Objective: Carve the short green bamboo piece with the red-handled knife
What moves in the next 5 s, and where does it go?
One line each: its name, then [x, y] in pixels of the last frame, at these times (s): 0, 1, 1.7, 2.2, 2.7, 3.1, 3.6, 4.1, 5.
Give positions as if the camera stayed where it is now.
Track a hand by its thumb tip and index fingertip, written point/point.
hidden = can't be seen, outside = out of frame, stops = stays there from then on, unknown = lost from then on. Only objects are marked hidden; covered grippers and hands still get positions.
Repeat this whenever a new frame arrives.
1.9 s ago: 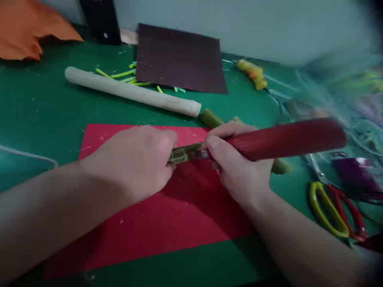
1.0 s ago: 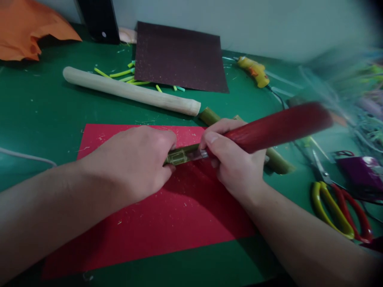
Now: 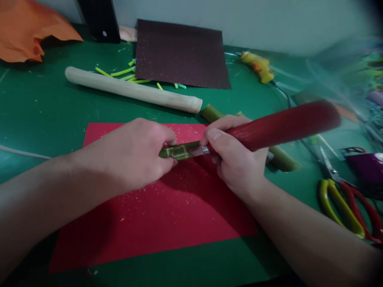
red-handled knife: [265, 132] [267, 134] [268, 136] [268, 136] [269, 138] [272, 137] [273, 137] [271, 141] [274, 143]
right hand: [206, 130]/[206, 143] [207, 132]/[207, 143] [206, 135]/[208, 151] [207, 136]/[206, 152] [204, 137]/[208, 155] [209, 134]/[209, 147] [209, 128]/[210, 144] [204, 136]/[206, 152] [205, 135]/[208, 154]

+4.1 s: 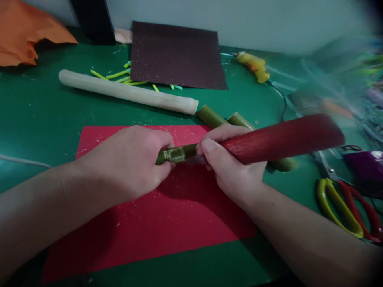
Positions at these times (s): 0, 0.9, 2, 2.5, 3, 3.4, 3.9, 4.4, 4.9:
red-handled knife: [265, 144] [269, 145] [265, 142] [264, 140] [266, 143] [262, 140] [255, 134] [247, 138] [248, 141]
left hand: [169, 159]/[163, 165] [167, 158]/[161, 164] [166, 160]/[164, 162] [167, 160]/[164, 161] [166, 160]/[162, 161] [166, 161]/[161, 162] [166, 160]/[161, 162] [165, 146]/[165, 153] [165, 152]/[165, 148]
right hand: [199, 139]/[202, 156] [200, 138]/[203, 157] [202, 137]/[203, 153] [201, 133]/[203, 147] [199, 133]/[201, 146] [196, 138]/[202, 156] [199, 132]/[204, 147] [200, 133]/[206, 147] [197, 139]/[202, 149]

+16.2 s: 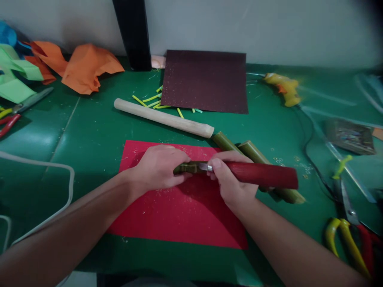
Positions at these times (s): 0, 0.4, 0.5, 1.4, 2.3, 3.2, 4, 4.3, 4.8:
red-handled knife: [247, 173] [244, 178] [247, 174] [243, 172] [244, 171] [249, 181] [253, 173] [251, 172] [245, 168]

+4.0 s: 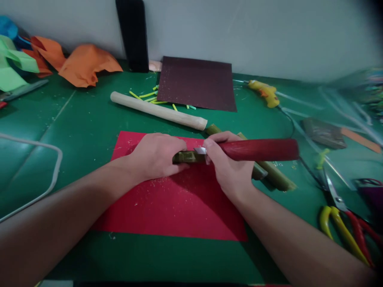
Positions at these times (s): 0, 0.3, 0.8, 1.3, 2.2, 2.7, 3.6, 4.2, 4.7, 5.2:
red-handled knife: [247, 150] [245, 149] [239, 146] [237, 146] [244, 145] [244, 141] [244, 141] [243, 142] [248, 143] [248, 145]

